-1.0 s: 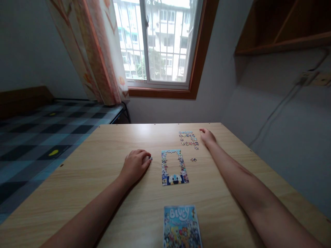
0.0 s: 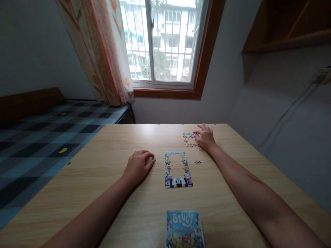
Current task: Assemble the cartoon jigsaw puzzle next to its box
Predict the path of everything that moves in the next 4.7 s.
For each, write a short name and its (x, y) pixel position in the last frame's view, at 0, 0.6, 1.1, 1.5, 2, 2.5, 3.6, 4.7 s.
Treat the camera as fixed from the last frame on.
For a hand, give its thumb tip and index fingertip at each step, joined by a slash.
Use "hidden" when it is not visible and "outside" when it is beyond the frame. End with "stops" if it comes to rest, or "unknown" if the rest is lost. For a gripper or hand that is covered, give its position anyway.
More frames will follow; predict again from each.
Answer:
right hand: (196, 134)/(193, 134) (199, 132)/(196, 129) (205, 131)/(202, 128) (207, 131)/(203, 128) (205, 131)/(202, 129) (204, 132)/(200, 130) (195, 136)/(194, 136) (194, 134)/(196, 134)

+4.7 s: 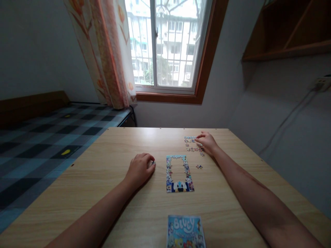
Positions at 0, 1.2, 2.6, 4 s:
light blue jigsaw piece: (195, 140) (181, 174) (179, 179) (179, 179)
left hand: (153, 164)/(154, 163) (175, 186)/(174, 187) (172, 179)/(176, 175) (151, 158)/(152, 154)
right hand: (196, 138)/(197, 139) (183, 175)/(181, 176) (198, 156)/(194, 152) (211, 150)/(207, 144)

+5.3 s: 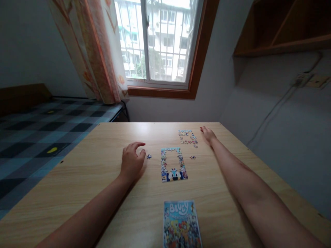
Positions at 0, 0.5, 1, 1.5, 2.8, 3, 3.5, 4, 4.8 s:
dark blue jigsaw piece: hidden hidden (188, 135) (189, 135) (191, 136) (192, 132) (178, 159) (179, 173) (175, 182)
left hand: (143, 150)/(145, 146) (143, 150)/(145, 146) (144, 151)/(147, 147) (144, 151)/(147, 147) (148, 152)/(151, 147) (148, 152)/(151, 147) (161, 160)/(163, 157) (177, 174)/(176, 170) (173, 171)/(174, 169)
right hand: (200, 128)/(198, 128) (196, 128)/(194, 126) (189, 136)/(187, 135) (189, 137)/(188, 135) (190, 137)/(192, 135) (190, 133)/(193, 132) (177, 157)/(176, 149) (181, 173)/(185, 170) (183, 171)/(185, 170)

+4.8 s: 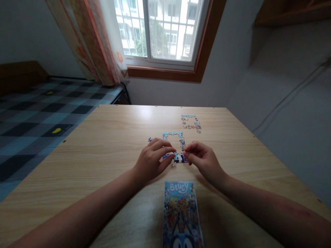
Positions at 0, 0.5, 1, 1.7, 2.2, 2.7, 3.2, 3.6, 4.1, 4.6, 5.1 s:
dark blue jigsaw piece: (174, 165) (173, 166) (174, 164) (178, 159) (177, 156) (178, 152) (180, 156) stops
left hand: (173, 154)/(175, 152) (161, 144)/(165, 143) (167, 149)/(169, 148) (177, 161)/(176, 159) (175, 160)/(176, 157) (176, 159)/(175, 156) (176, 158)/(178, 158) (173, 153)/(173, 157) (174, 155)/(177, 154) (173, 164)/(175, 161) (173, 164)/(176, 159)
right hand: (183, 154)/(185, 153) (175, 167)/(171, 162) (176, 164)/(178, 166) (183, 164)/(178, 164) (181, 163)/(177, 163) (181, 157)/(177, 151) (180, 158)/(179, 158) (181, 158)/(178, 155) (184, 155)/(181, 154) (181, 155)/(180, 157) (182, 155)/(180, 158)

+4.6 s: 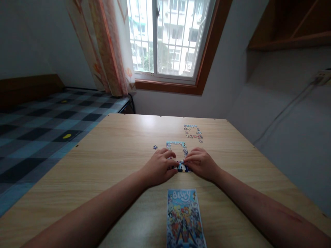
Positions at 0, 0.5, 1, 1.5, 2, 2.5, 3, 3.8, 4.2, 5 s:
blue and white jigsaw piece: (155, 147) (155, 147) (155, 147) (155, 147) (155, 147) (155, 147) (156, 146) (173, 153) (176, 160) (173, 162)
left hand: (177, 171)/(179, 168) (177, 171)/(180, 166) (177, 170)/(180, 166) (170, 156)/(171, 152) (171, 158)/(172, 156) (149, 144)/(150, 144) (155, 148)/(155, 147) (171, 154)/(171, 155) (174, 158)/(173, 161) (168, 159)/(172, 159)
right hand: (185, 162)/(184, 164) (185, 162)/(184, 165) (187, 163)/(183, 164) (193, 158)/(186, 161) (191, 160)/(184, 163) (194, 158)/(188, 160) (195, 158)/(188, 161) (188, 161)/(182, 164) (186, 162)/(180, 165) (186, 163)/(178, 164)

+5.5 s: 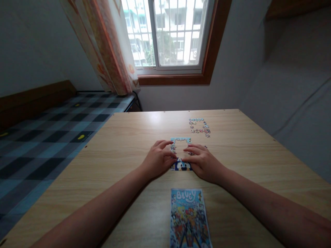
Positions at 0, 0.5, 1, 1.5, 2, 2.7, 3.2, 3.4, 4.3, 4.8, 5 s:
left hand: (175, 159)/(176, 160) (176, 160)/(179, 161) (169, 151)/(169, 141) (174, 156)/(170, 142) (163, 145)/(159, 138) (132, 138)/(128, 131) (132, 130)/(124, 126) (134, 128)/(127, 127) (136, 129)/(132, 126) stops
right hand: (191, 162)/(181, 163) (191, 161)/(181, 161) (200, 152)/(191, 147) (198, 156)/(188, 150) (202, 148)/(195, 136) (228, 157)/(228, 144) (220, 135)/(223, 128) (216, 131)/(216, 124) (206, 148)/(204, 150) (209, 148)/(206, 150) (210, 149)/(207, 151)

